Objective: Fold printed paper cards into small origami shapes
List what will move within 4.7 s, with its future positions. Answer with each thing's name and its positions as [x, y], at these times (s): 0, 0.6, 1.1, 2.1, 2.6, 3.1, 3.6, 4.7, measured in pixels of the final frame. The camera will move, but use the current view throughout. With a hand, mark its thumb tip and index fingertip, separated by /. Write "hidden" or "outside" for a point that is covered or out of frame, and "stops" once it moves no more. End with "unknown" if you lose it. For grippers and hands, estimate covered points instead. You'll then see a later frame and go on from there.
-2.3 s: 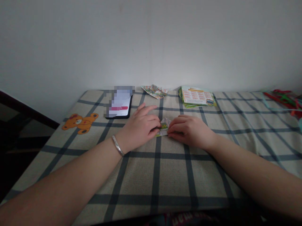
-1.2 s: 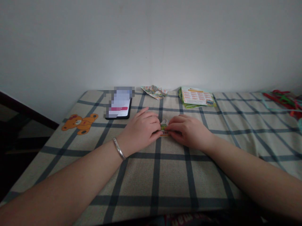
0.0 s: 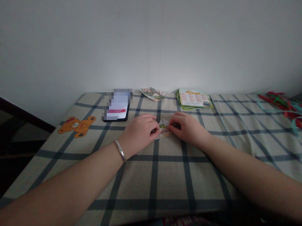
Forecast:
left hand: [160, 130]/[157, 133] [159, 129]/[156, 131] [158, 130]/[163, 130] [157, 136]/[165, 132] [158, 137]/[165, 132] [153, 135]/[160, 134] [150, 135]/[156, 136] [150, 133]/[153, 136]
right hand: [170, 126]/[171, 128] [170, 126]/[172, 127] [169, 126]/[171, 126] [173, 128]/[170, 129] [173, 131]/[171, 133] [182, 127]/[176, 131] [187, 125]/[183, 128] [171, 132]/[167, 128]

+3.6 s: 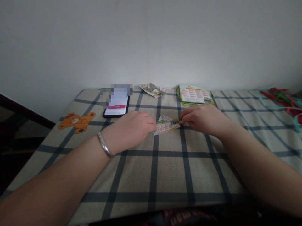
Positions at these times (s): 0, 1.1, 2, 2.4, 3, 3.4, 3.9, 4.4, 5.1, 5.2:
left hand: [150, 130]/[155, 131] [149, 128]/[153, 131] [155, 125]/[162, 112] [157, 124]/[162, 118] [158, 123]/[159, 126] [155, 120]/[157, 121] [158, 123]/[159, 124] [153, 121]/[153, 125] [155, 126]/[159, 129] [155, 127]/[160, 130]
right hand: [187, 121]/[183, 124] [171, 128]/[167, 124] [172, 124]/[171, 124] [171, 122]/[174, 119] [171, 125]/[171, 124] [175, 120]/[174, 120] [173, 121]/[173, 123] [171, 126]/[169, 124] [171, 127]/[168, 127] [170, 128]/[167, 129]

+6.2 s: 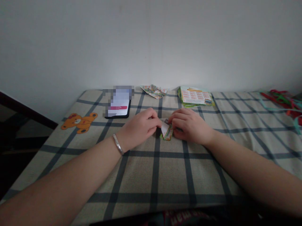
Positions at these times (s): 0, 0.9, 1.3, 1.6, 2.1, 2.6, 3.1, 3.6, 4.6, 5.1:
folded printed paper card: [166, 129] [164, 124] stops
left hand: [156, 125]/[160, 128] [160, 132]/[160, 131] [161, 132]/[159, 131] [161, 129]/[158, 131] [161, 127]/[159, 129] [161, 126]/[159, 127] [159, 124]/[159, 126] [157, 129]/[162, 130] [156, 130]/[161, 130] [153, 130]/[158, 131]
right hand: [173, 129]/[170, 128] [168, 132]/[166, 130] [168, 131]/[167, 131] [170, 129]/[170, 130] [169, 127]/[169, 130] [168, 124]/[169, 127] [167, 124]/[171, 126] [168, 124]/[170, 125] [173, 129]/[166, 130] [178, 130]/[170, 130]

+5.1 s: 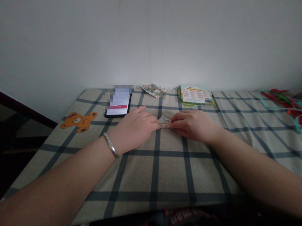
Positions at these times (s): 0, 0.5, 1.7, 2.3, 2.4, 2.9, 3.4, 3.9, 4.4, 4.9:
left hand: [153, 129]/[158, 130] [150, 128]/[155, 130] [152, 126]/[153, 129] [155, 126]/[161, 115] [155, 125]/[161, 111] [156, 124]/[162, 107] [159, 126]/[160, 125] [156, 120]/[157, 121] [159, 121]/[159, 121] [159, 120]/[160, 121]
right hand: [178, 129]/[170, 129] [182, 128]/[176, 131] [179, 123]/[175, 120] [173, 125]/[173, 124] [173, 126]/[173, 124] [171, 124]/[171, 121] [169, 126]/[169, 126] [172, 121]/[172, 121] [171, 124]/[170, 124] [172, 125]/[168, 123]

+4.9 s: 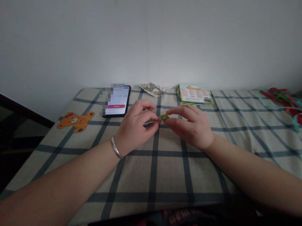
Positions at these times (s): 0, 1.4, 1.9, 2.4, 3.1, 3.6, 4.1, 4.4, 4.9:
left hand: [156, 120]/[158, 121] [159, 122]/[160, 125] [160, 124]/[160, 127] [158, 124]/[160, 127] [159, 124]/[160, 124] [160, 124]/[159, 126] [160, 124]/[159, 121] [159, 123]/[160, 123] [158, 120]/[157, 120]
right hand: [170, 125]/[166, 123] [169, 124]/[166, 122] [166, 125]/[166, 126] [167, 124]/[167, 126] [169, 121]/[170, 124] [168, 124]/[170, 125] [168, 124]/[169, 125] [169, 123]/[169, 123] [172, 118]/[170, 120]

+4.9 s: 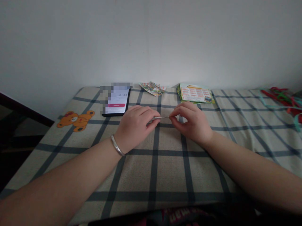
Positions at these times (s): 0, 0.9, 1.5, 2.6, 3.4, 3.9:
folded printed paper card: [163, 117] [163, 114] [162, 111] [169, 127] [163, 115] [164, 115]
left hand: [158, 119]/[157, 119] [154, 120]/[158, 112] [155, 120]/[160, 99] [160, 125]/[162, 124] [153, 116]/[156, 115] [157, 119]/[158, 116]
right hand: [173, 117]/[171, 119] [174, 112]/[172, 113] [168, 114]/[174, 115] [166, 117]/[170, 118] [173, 122]/[169, 112] [169, 116]/[171, 115]

